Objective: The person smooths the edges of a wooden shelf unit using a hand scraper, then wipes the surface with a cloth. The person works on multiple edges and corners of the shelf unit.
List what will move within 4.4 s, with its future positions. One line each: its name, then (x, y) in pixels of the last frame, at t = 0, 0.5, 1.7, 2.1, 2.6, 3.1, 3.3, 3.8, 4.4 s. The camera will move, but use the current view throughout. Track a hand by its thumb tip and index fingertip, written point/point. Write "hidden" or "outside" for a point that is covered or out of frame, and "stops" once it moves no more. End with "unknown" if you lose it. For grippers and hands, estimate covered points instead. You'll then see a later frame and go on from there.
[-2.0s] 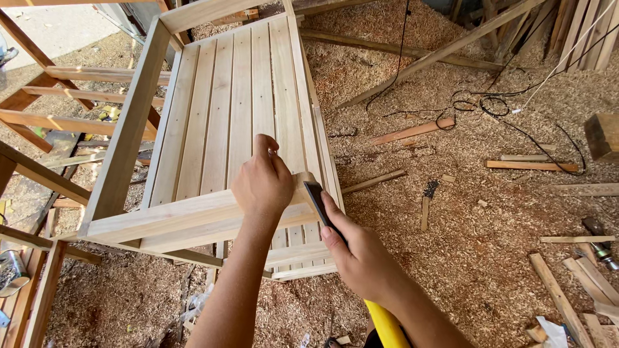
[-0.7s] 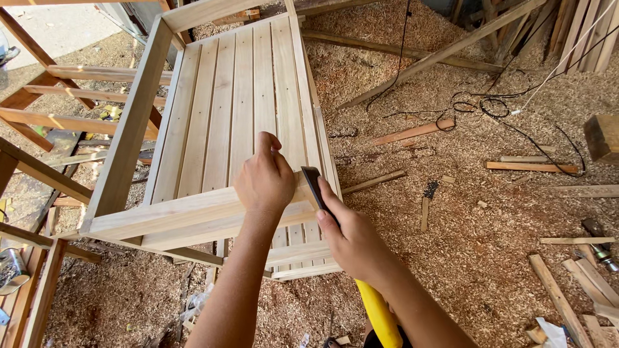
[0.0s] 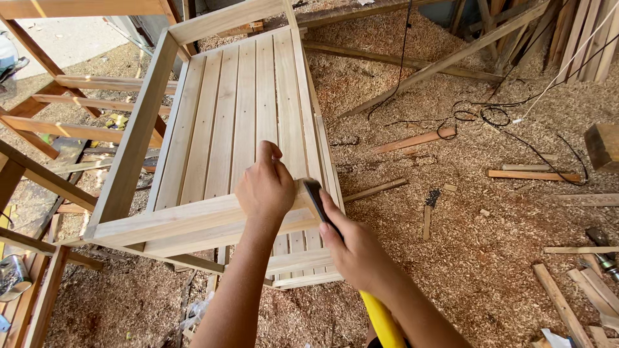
hand scraper with dark blade and yellow handle: (352, 267) (351, 266) (347, 272) (339, 266) (341, 246) (370, 248) (366, 249) (369, 199) (365, 162)
left hand: (274, 160)/(275, 156) (274, 160)/(275, 154) (272, 161)/(274, 157) (271, 161)/(273, 157) (270, 163)/(272, 158) (311, 173)/(301, 183) (306, 175)/(303, 178) (266, 147)/(265, 158) (281, 159)/(264, 165)
right hand: (318, 226)/(320, 191) (318, 226)/(321, 191) (322, 230)/(321, 195) (316, 225)/(316, 190) (317, 204)/(316, 178) (348, 201)/(342, 176) (340, 203)/(334, 176) (332, 169)/(320, 143) (325, 153)/(300, 137)

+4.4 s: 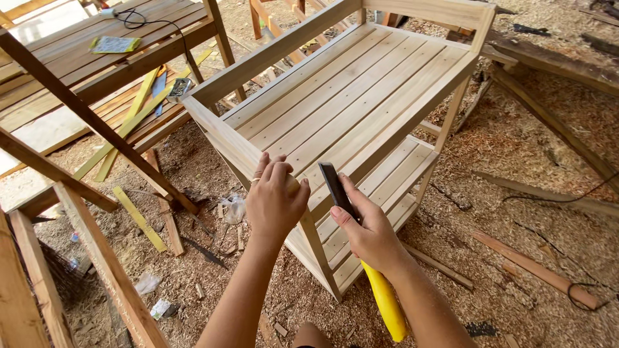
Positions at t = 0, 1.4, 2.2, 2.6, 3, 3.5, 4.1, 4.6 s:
hand scraper with dark blade and yellow handle: (364, 253) (332, 155) (318, 145) (321, 146) (316, 142) (304, 147) (318, 129) (317, 127)
left hand: (305, 178)/(289, 171) (233, 169)/(192, 170) (218, 179)/(212, 165) (222, 178)/(215, 164) (218, 178)/(212, 164) (221, 179)/(212, 166) (220, 178)/(216, 162) (220, 176)/(217, 160)
right hand: (332, 210)/(338, 176) (301, 170)/(268, 146) (294, 176)/(262, 171) (297, 175)/(265, 171) (294, 172)/(262, 170) (283, 178)/(249, 176) (298, 163)/(266, 165) (298, 153)/(266, 162)

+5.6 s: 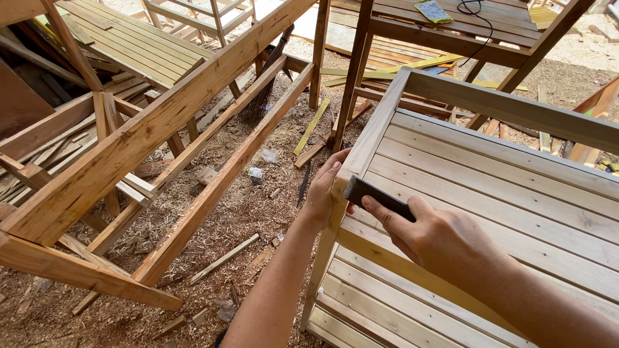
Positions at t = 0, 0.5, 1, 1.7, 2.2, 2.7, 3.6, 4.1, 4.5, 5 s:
hand scraper with dark blade and yellow handle: (449, 236) (444, 233) (443, 234) (442, 235) (458, 234) (468, 236) (456, 231) (454, 232) (437, 227) (426, 228)
left hand: (336, 163)/(353, 152) (336, 163)/(353, 151) (337, 164)/(355, 153) (339, 163)/(358, 152) (316, 159)/(357, 148) (337, 166)/(355, 150) stops
right hand: (392, 232)/(364, 197) (388, 230)/(356, 194) (381, 229)/(352, 194) (380, 228)/(355, 192) (409, 208)/(388, 150) (390, 227)/(365, 186) (391, 224)/(362, 188) (390, 220)/(360, 187) (376, 215)/(346, 181) (373, 201)/(365, 155)

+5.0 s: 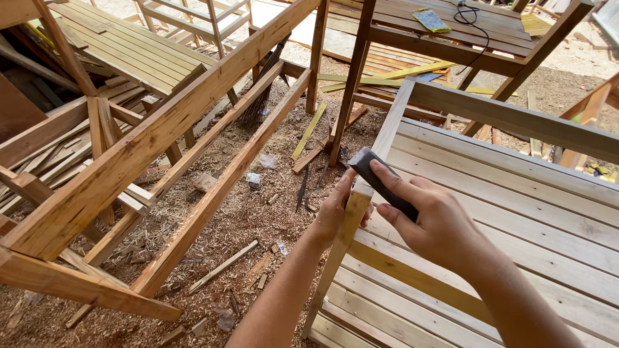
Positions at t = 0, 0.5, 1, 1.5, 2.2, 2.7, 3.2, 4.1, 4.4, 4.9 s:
hand scraper with dark blade and yellow handle: (435, 237) (414, 277) (329, 337) (308, 331) (365, 291) (321, 337) (323, 322) (364, 276) (349, 326) (320, 340)
left hand: (345, 176)/(366, 168) (377, 217)/(369, 175) (374, 217)/(395, 216) (379, 214)/(393, 209) (357, 176)/(391, 173) (374, 213)/(391, 208) (375, 213)/(392, 209) (367, 196)/(391, 203) (367, 207)/(395, 203) (377, 209)/(396, 204)
right hand: (381, 210)/(373, 165) (395, 229)/(413, 189) (343, 281)/(402, 262) (325, 280)/(360, 264) (385, 242)/(443, 233) (335, 284)/(382, 269) (330, 275)/(371, 259) (383, 223)/(436, 212) (370, 260)/(426, 246) (330, 280)/(378, 254)

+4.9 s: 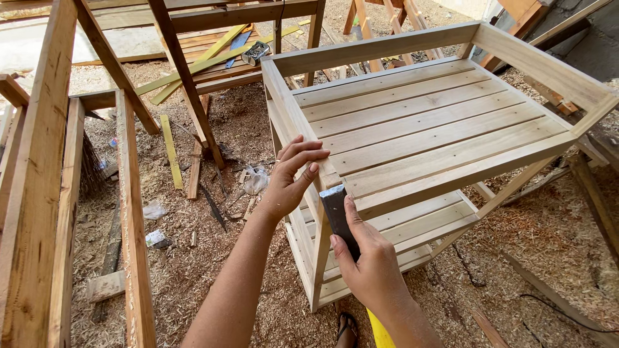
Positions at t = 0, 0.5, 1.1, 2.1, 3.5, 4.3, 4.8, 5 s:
hand scraper with dark blade and yellow handle: (360, 276) (359, 272) (371, 263) (359, 277) (352, 249) (414, 231) (422, 231) (420, 230)
right hand: (333, 236)/(348, 194) (334, 236)/(351, 195) (345, 222)/(363, 187) (329, 241)/(351, 197) (324, 198)/(348, 162) (355, 212)/(352, 165) (348, 217)/(339, 175) (350, 215)/(341, 176)

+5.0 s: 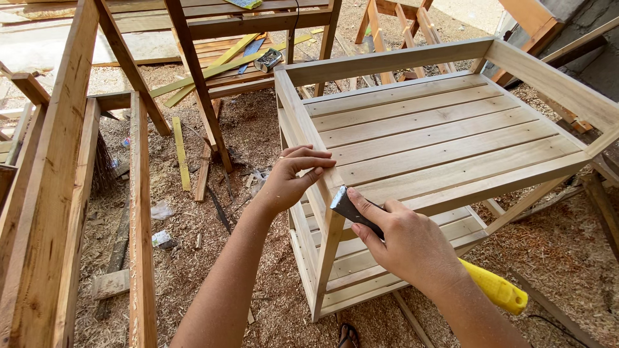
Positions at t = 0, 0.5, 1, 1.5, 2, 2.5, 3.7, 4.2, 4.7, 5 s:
hand scraper with dark blade and yellow handle: (428, 249) (431, 234) (436, 260) (428, 259) (421, 232) (433, 290) (595, 313) outside outside outside
left hand: (324, 172)/(331, 162) (316, 149)/(327, 138) (321, 160)/(332, 146) (316, 158)/(330, 147) (295, 172)/(300, 152) (430, 222)/(403, 194) (530, 209)/(529, 200) outside outside outside
right hand: (357, 230)/(349, 190) (361, 194)/(365, 161) (360, 224)/(359, 188) (347, 211)/(350, 179) (362, 176)/(377, 152) (411, 243)/(440, 207) (578, 273)/(586, 241) outside outside outside

